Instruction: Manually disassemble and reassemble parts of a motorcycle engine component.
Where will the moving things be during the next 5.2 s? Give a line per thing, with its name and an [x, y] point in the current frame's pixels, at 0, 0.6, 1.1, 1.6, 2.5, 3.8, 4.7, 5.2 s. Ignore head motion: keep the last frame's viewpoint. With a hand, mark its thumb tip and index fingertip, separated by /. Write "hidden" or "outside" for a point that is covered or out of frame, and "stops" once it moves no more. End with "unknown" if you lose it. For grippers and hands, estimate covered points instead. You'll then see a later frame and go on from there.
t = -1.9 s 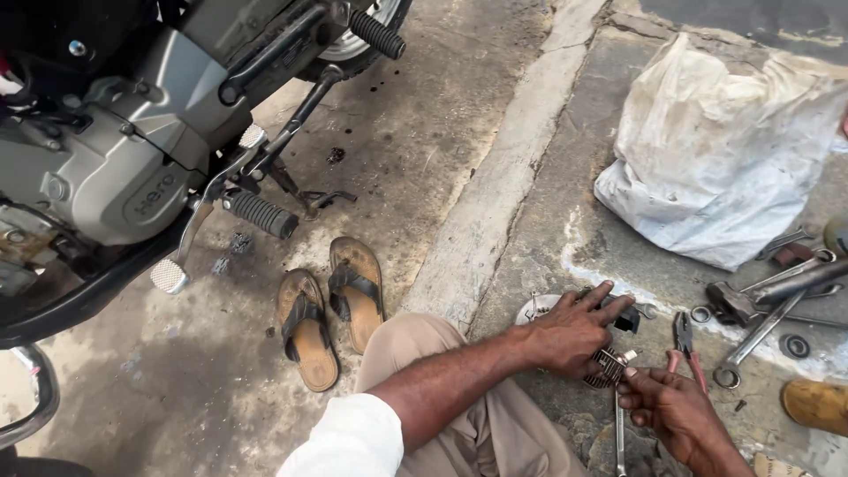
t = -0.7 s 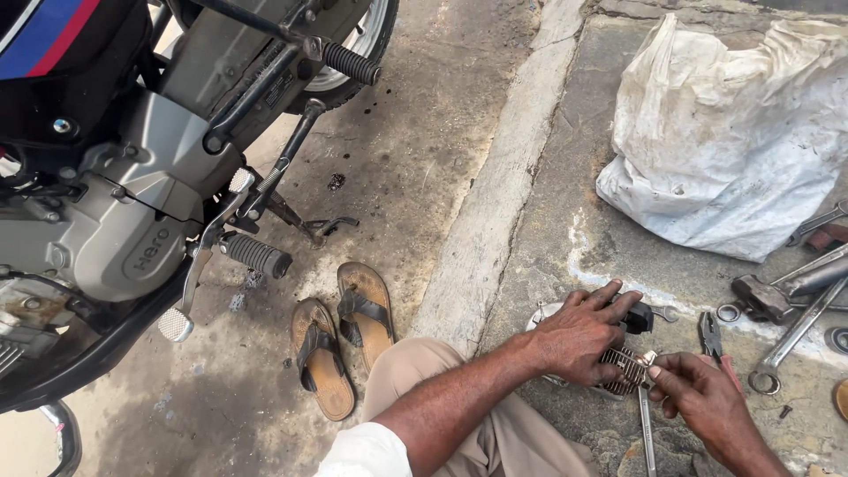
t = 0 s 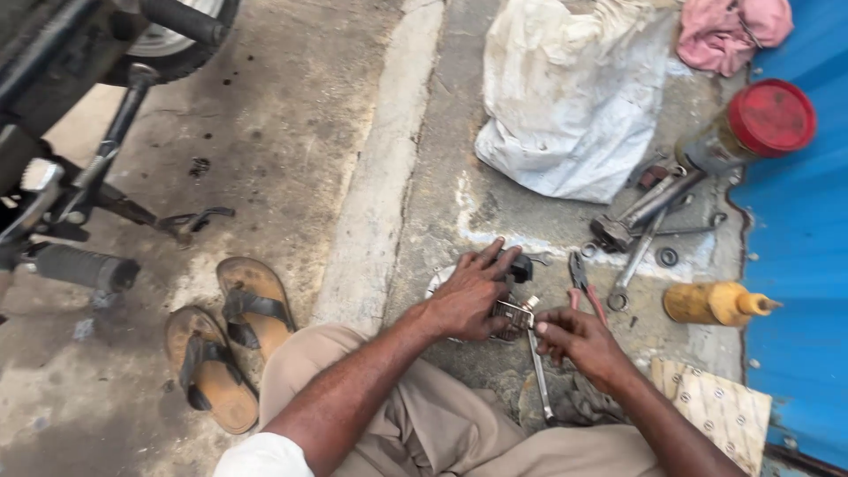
right hand: [541, 327]/[536, 322] [533, 310]/[536, 308] [533, 311]/[536, 308] [533, 323]/[531, 321] [533, 315]/[537, 316] [536, 316]/[540, 316] stops

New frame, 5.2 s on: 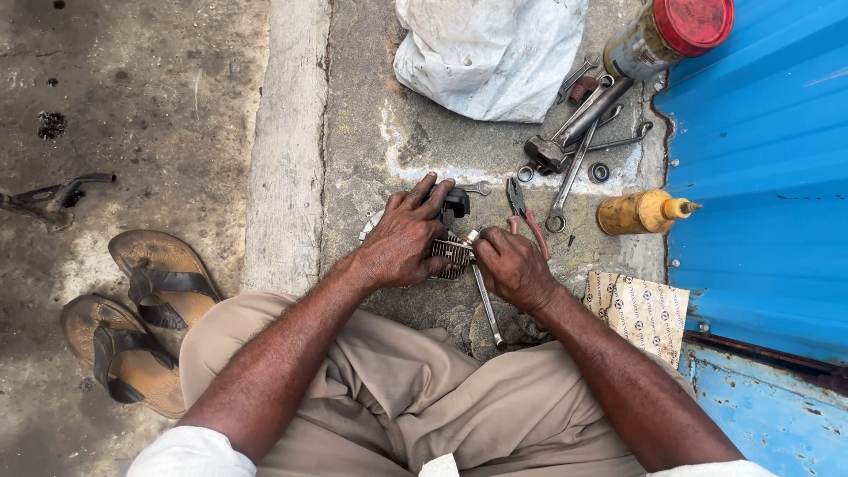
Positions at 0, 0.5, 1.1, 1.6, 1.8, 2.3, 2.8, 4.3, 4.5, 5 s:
small finned engine with black cover: [441, 238] [441, 239] [443, 239] [442, 239] [444, 239] [439, 240] [448, 213] [448, 196] stops
thin metal Allen key: [458, 245] [459, 246] [464, 248] [460, 246] [461, 245] [459, 250] [469, 213] [470, 201] stops
left hand: [443, 272]/[441, 240] [442, 273]/[434, 248] [441, 273]/[435, 246] [444, 272]/[435, 244] [441, 270]/[435, 242] [430, 285]/[438, 223] [432, 245]/[431, 186] [430, 247]/[435, 170] stops
right hand: [481, 252]/[480, 248] [480, 249]/[479, 241] [482, 257]/[482, 251] [479, 253]/[481, 249] [481, 251]/[481, 243] [478, 246]/[480, 242] [488, 219]/[490, 215] [489, 203]/[487, 193] [490, 220]/[487, 213] [488, 220]/[487, 207]

